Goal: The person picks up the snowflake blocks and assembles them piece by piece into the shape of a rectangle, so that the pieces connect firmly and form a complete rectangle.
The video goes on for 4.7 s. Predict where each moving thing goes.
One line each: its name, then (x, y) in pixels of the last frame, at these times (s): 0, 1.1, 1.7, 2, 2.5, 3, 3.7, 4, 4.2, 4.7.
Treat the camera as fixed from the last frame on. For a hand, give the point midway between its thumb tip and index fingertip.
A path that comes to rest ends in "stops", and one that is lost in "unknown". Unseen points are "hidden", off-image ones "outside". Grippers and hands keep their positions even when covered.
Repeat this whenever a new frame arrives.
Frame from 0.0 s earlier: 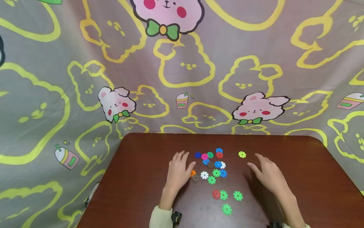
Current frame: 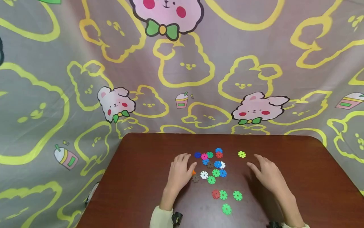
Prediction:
red snowflake block: (216, 194) (215, 193) (210, 182) (208, 172) (208, 162) (215, 157) (220, 160) (220, 160) (220, 162) (222, 164)
green snowflake block: (238, 196) (237, 193) (240, 184) (236, 172) (233, 163) (229, 160) (229, 163) (229, 163) stops
left hand: (193, 160) (217, 197) (213, 182) (211, 174) (209, 161) (216, 158) (220, 160) (221, 161) (221, 162) (221, 165)
right hand: (251, 161) (239, 193) (241, 184) (236, 176) (234, 162) (231, 158) (230, 159) (230, 159) stops

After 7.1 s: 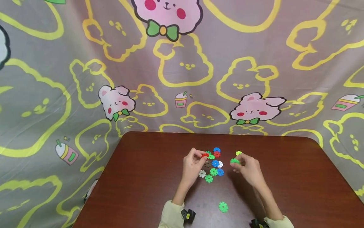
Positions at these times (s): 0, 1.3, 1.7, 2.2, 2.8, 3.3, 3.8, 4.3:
red snowflake block: (205, 155) (210, 158) stops
green snowflake block: (211, 156) (217, 160) stops
green snowflake block: (235, 161) (227, 161) (226, 161) (224, 162) stops
left hand: (205, 158) (212, 157) stops
right hand: (233, 165) (228, 159) (226, 159) stops

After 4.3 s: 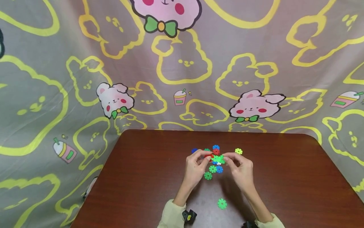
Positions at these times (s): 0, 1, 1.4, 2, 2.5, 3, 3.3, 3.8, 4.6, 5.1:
red snowflake block: (211, 156) (202, 158) (198, 157) (198, 158) (198, 158) (198, 158) (199, 159) (199, 159) (199, 160) (201, 161)
green snowflake block: (216, 159) (208, 160) (204, 158) (203, 158) (204, 159) (203, 158) (206, 160) (204, 160) (206, 160) (208, 162)
green snowflake block: (221, 160) (216, 160) (211, 157) (210, 157) (210, 158) (210, 158) (212, 159) (211, 159) (213, 159) (214, 161)
blue snowflake block: (219, 169) (219, 169) (219, 169) (224, 177) (222, 164) (222, 159) (223, 159) (221, 159) (222, 161) (223, 162)
right hand: (224, 158) (220, 158) (221, 169) (224, 179) (224, 165) (224, 160) stops

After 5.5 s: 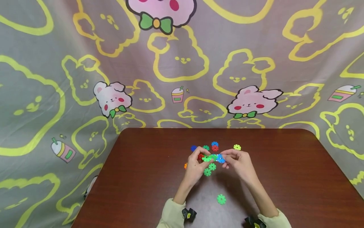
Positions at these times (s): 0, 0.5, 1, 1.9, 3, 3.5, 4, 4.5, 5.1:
red snowflake block: (201, 158) (201, 158) (202, 160) (193, 154) stops
green snowflake block: (206, 159) (207, 160) (207, 161) (199, 154) stops
green snowflake block: (213, 158) (213, 159) (213, 159) (205, 150) (205, 152) stops
blue snowflake block: (221, 158) (221, 159) (220, 160) (212, 151) (213, 155) (211, 154) (211, 155) stops
green snowflake block: (212, 167) (212, 167) (212, 167) (212, 167) (216, 171) (219, 161) (221, 159) (223, 157) (223, 156)
left hand: (213, 158) (212, 159) (213, 160) (205, 151) (206, 154) (202, 151) stops
right hand: (221, 156) (221, 156) (221, 156) (213, 167) (215, 172) (218, 165) (220, 163) stops

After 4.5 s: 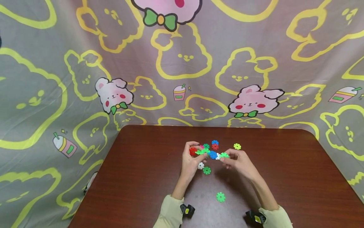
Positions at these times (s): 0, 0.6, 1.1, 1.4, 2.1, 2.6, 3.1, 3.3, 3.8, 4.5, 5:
red snowflake block: (193, 151) (194, 151) (195, 152) (196, 152) (192, 150) (195, 152) (195, 152) (194, 151) (187, 149) stops
green snowflake block: (199, 153) (200, 153) (201, 153) (202, 154) (197, 151) (201, 153) (201, 153) (200, 153) (193, 149) stops
green snowflake block: (205, 151) (207, 151) (207, 152) (208, 152) (204, 150) (207, 152) (207, 151) (206, 151) (199, 147) stops
blue snowflake block: (213, 154) (213, 155) (214, 154) (215, 155) (211, 152) (214, 154) (214, 154) (213, 153) (206, 147) stops
green snowflake block: (224, 155) (224, 154) (223, 154) (221, 154) (226, 153) (222, 152) (221, 151) (220, 151) (213, 147) (211, 145) (211, 145)
green snowflake block: (207, 170) (207, 170) (207, 170) (207, 170) (207, 170) (207, 170) (207, 170) (207, 170) (207, 170) (210, 173) (214, 172)
left hand: (203, 150) (204, 150) (205, 151) (207, 151) (203, 150) (206, 151) (206, 151) (204, 150) (195, 145) stops
right hand: (222, 161) (222, 159) (220, 159) (221, 158) (226, 155) (222, 156) (220, 156) (220, 155) (215, 161) (209, 177) (213, 171)

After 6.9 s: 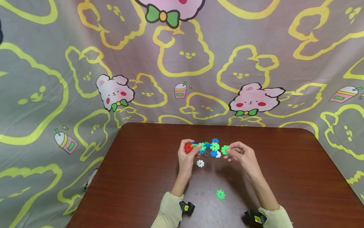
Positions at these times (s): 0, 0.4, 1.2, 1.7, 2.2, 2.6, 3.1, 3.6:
red snowflake block: (188, 148) (190, 148) (190, 148) (190, 149) (193, 149) (194, 150) (195, 150) (190, 140)
left hand: (197, 144) (198, 146) (199, 146) (199, 146) (206, 149) (207, 150) (207, 149) (198, 140)

